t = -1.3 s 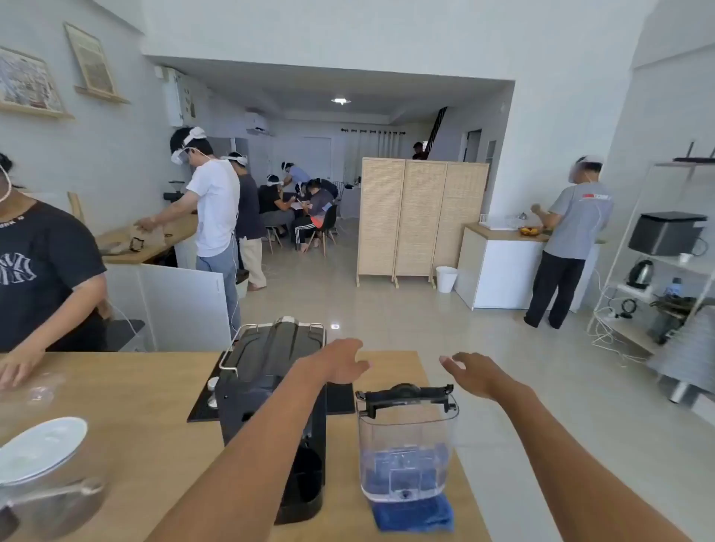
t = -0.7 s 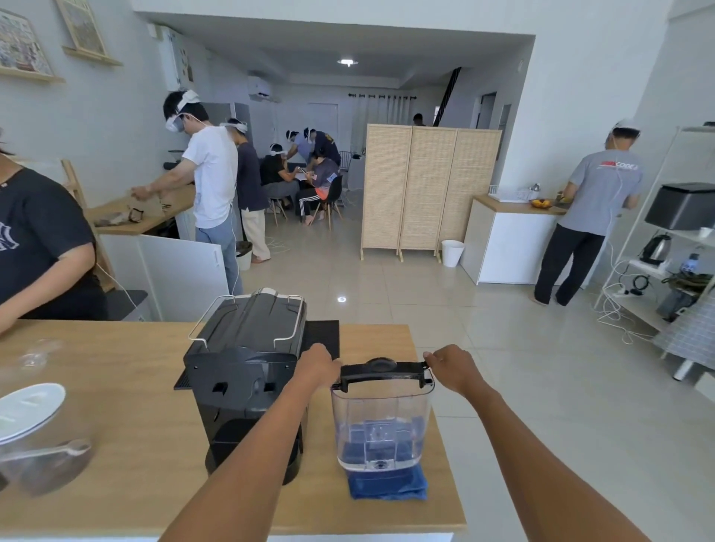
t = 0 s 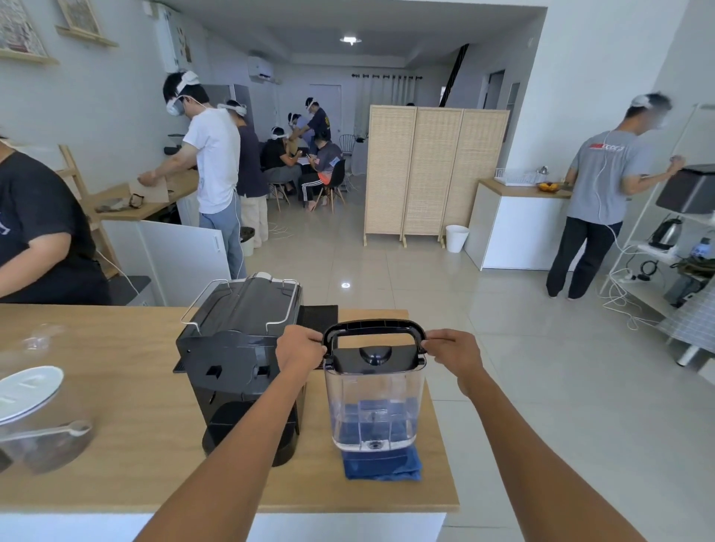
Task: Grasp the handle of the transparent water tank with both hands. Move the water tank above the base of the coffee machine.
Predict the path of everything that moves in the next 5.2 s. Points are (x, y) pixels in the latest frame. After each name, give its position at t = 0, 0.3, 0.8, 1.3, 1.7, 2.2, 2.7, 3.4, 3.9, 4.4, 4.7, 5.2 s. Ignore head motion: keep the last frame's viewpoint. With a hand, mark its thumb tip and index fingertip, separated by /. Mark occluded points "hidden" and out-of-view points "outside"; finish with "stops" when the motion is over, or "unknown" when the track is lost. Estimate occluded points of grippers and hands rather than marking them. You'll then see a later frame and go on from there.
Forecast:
left hand: (325, 349)/(322, 338) (322, 353)/(333, 341) (338, 330)/(339, 336) (342, 328)/(332, 350) (346, 333)/(331, 346) (347, 347)/(350, 344) (344, 377)/(350, 357) (347, 373)/(346, 346) (345, 380)/(341, 347) (357, 394)/(341, 347) (359, 400)/(336, 349) (350, 396)/(336, 348)
right hand: (423, 346)/(424, 340) (427, 345)/(427, 338) (422, 334)/(421, 330) (415, 333)/(413, 329) (418, 334)/(414, 330) (414, 344)/(410, 346) (418, 378)/(414, 359) (414, 380)/(411, 357) (418, 374)/(414, 347) (404, 392)/(413, 348) (396, 412)/(412, 351) (394, 411)/(412, 352)

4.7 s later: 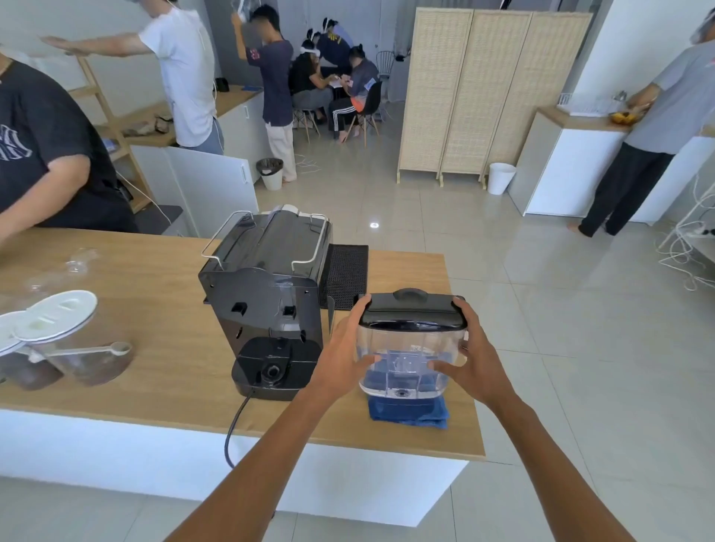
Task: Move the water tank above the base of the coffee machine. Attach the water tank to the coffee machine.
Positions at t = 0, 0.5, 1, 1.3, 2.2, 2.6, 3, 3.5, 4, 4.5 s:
transparent water tank with black lid: (409, 346) (406, 350) (368, 343) (309, 332) (243, 323) (242, 327) (244, 329) (243, 332) (242, 334) (256, 333)
left hand: (389, 350)/(367, 295) (381, 346)/(367, 294) (330, 348)/(315, 278) (272, 341)/(246, 267) (216, 315)/(186, 255) (214, 317)/(186, 260) (215, 319)/(188, 264) (215, 326)/(192, 276) (212, 327)/(187, 279) (207, 353)/(194, 314)
right hand: (428, 365)/(452, 303) (427, 364)/(453, 304) (397, 357)/(426, 284) (343, 344)/(369, 269) (271, 327)/(306, 261) (266, 327)/(300, 263) (272, 331)/(304, 268) (266, 336)/(310, 282) (267, 340)/(310, 283) (286, 354)/(329, 307)

